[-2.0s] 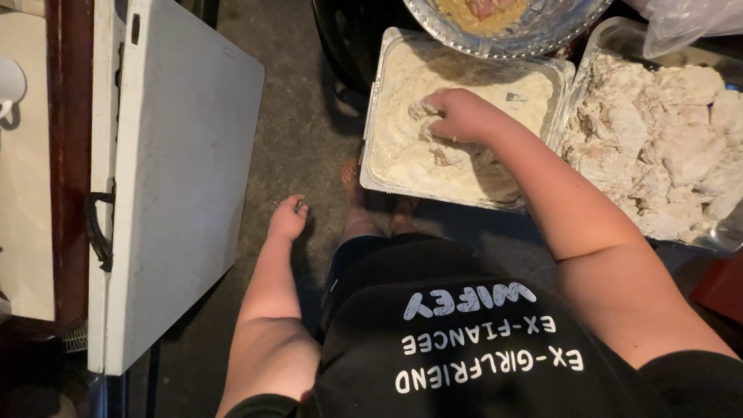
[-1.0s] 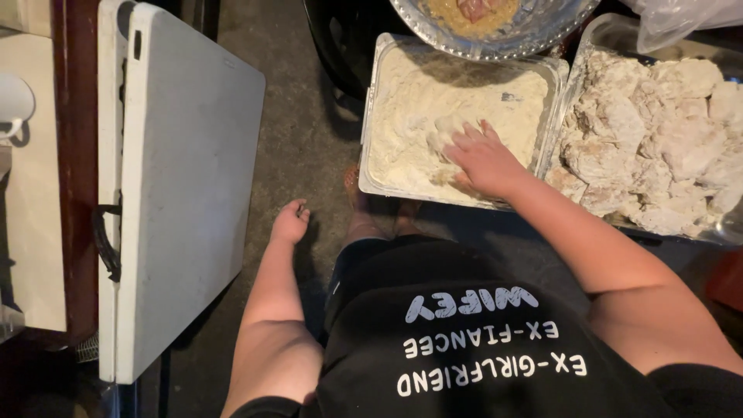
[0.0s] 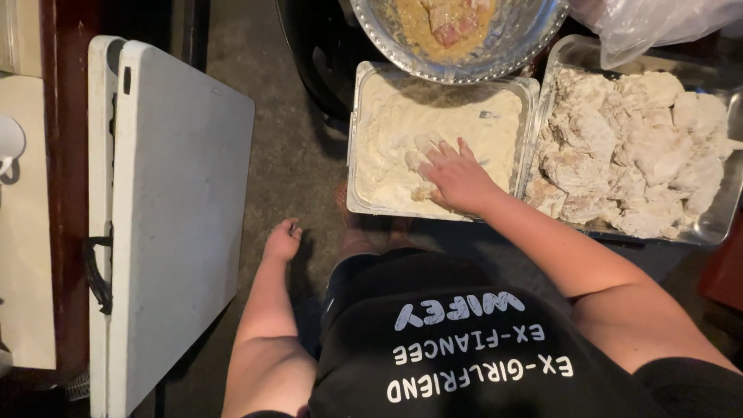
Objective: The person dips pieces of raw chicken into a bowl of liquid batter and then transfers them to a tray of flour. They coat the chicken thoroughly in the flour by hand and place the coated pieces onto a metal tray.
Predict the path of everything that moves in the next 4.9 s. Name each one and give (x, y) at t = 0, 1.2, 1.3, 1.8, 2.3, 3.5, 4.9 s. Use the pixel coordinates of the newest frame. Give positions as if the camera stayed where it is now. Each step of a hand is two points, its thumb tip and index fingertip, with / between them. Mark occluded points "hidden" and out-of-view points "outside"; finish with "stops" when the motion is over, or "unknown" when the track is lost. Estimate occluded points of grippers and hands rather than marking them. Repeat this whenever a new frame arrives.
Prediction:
flour-coated chicken piece: (432, 157) (442, 157) (435, 174) (468, 159) (465, 143) (451, 139) (467, 144)
right hand: (431, 198)/(418, 168) (455, 178)/(445, 162) (444, 204)/(434, 185) (466, 194)/(462, 168) (466, 174)/(460, 158) (429, 177)/(436, 146) (478, 159)/(488, 150)

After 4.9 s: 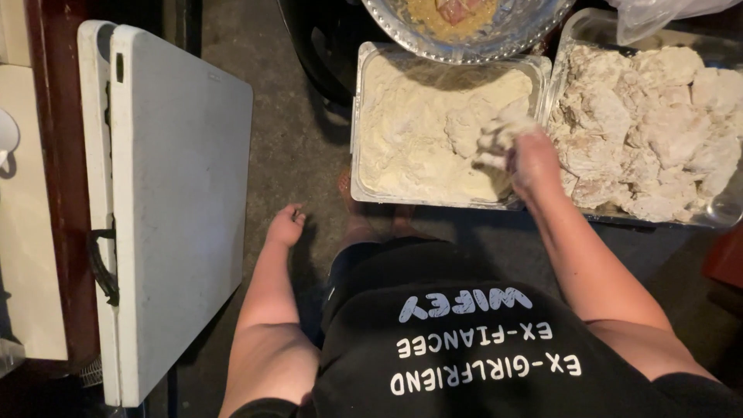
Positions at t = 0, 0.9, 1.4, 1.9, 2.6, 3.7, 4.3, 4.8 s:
flour-coated chicken piece: (470, 128) (467, 129) (467, 116) (470, 121) (471, 126) (507, 129) (668, 156) (681, 156)
left hand: (304, 216)/(301, 209) (303, 214)/(300, 207) (305, 204)/(303, 195) (296, 208)/(293, 200) (278, 193)/(276, 185) (305, 183)/(301, 174) (349, 213)/(343, 204) (345, 220)/(340, 211)
right hand: (482, 143)/(492, 133) (459, 162)/(460, 134) (457, 153)/(458, 123) (472, 146)/(484, 118) (485, 133)/(487, 118) (520, 146)/(530, 120) (677, 151)/(698, 129) (690, 145)/(688, 126)

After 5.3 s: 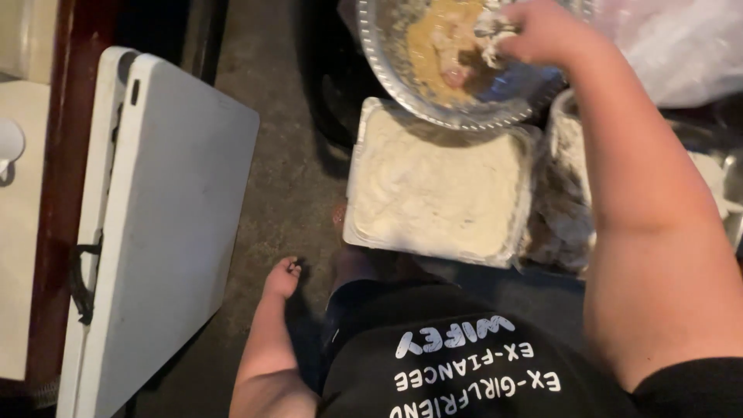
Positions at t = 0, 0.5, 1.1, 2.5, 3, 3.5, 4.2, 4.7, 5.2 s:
raw chicken thigh piece: (456, 60) (457, 57) (477, 65) (505, 182) (442, 181) (431, 186) (439, 188) stops
left hand: (298, 266)/(298, 259) (280, 267)/(281, 258) (289, 261)/(288, 254) (301, 248)/(300, 241) (304, 253)/(301, 246) (307, 251)/(305, 243) (305, 255)/(302, 248) stops
right hand: (505, 49)/(497, 38) (446, 29)/(438, 23) (466, 39)/(454, 52) (537, 189)/(538, 165) (485, 219)/(494, 193) (449, 224)/(448, 205) (482, 164)/(477, 168) (488, 173)/(498, 158) (471, 175)/(476, 163)

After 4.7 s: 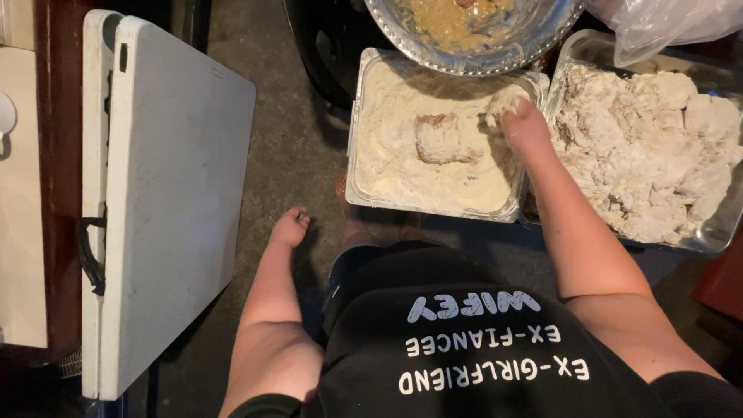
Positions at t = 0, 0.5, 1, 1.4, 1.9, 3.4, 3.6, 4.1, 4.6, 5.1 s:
right hand: (492, 117)/(502, 103) (474, 119)/(479, 109) (461, 125)/(467, 98) (451, 153)/(453, 133) (466, 159)/(469, 139) (472, 173)/(486, 166) (471, 169)/(468, 175) (495, 139)/(473, 152) (482, 150)/(472, 149) (461, 170)/(481, 141)

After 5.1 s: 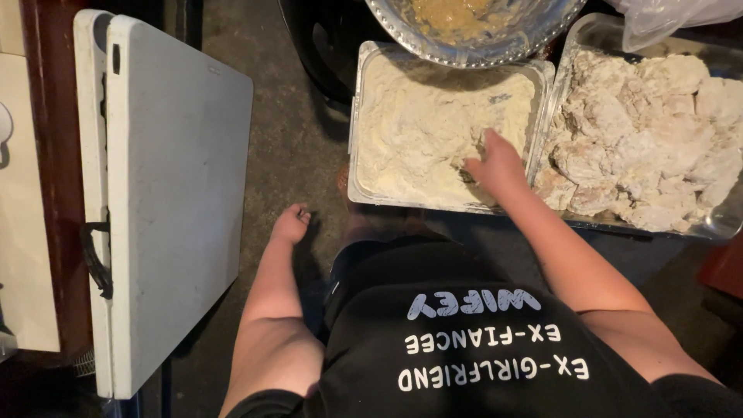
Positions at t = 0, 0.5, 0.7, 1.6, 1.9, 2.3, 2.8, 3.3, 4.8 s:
raw chicken thigh piece: (446, 128) (448, 132) (450, 132) (465, 122) (451, 126) (448, 125) (489, 116) (458, 124) (447, 126)
right hand: (464, 163)/(483, 132) (453, 158)/(475, 136) (463, 159)/(486, 137) (480, 158)/(488, 140) (461, 172)/(466, 157) (458, 165)/(465, 161) (489, 151)/(492, 141) (459, 163)/(468, 154) (451, 163)/(470, 128)

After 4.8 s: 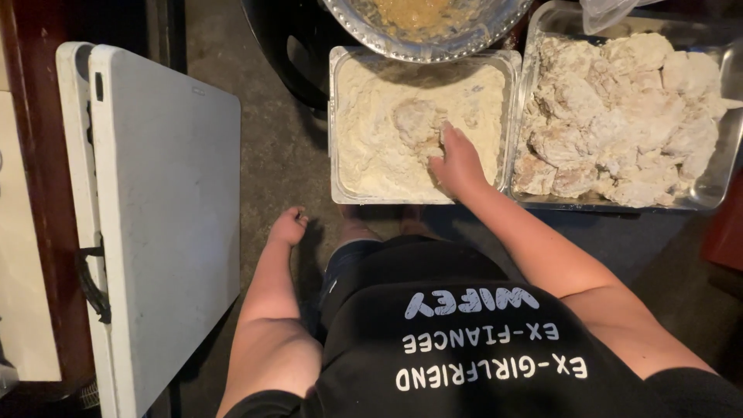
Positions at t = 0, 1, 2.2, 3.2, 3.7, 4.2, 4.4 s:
raw chicken thigh piece: (419, 124) (441, 110) stops
right hand: (430, 160)/(445, 125) (453, 146)/(462, 123) (458, 154)/(460, 131) (439, 160)/(446, 129) (438, 164)/(442, 131) (464, 154)/(477, 122) (447, 156)/(461, 125)

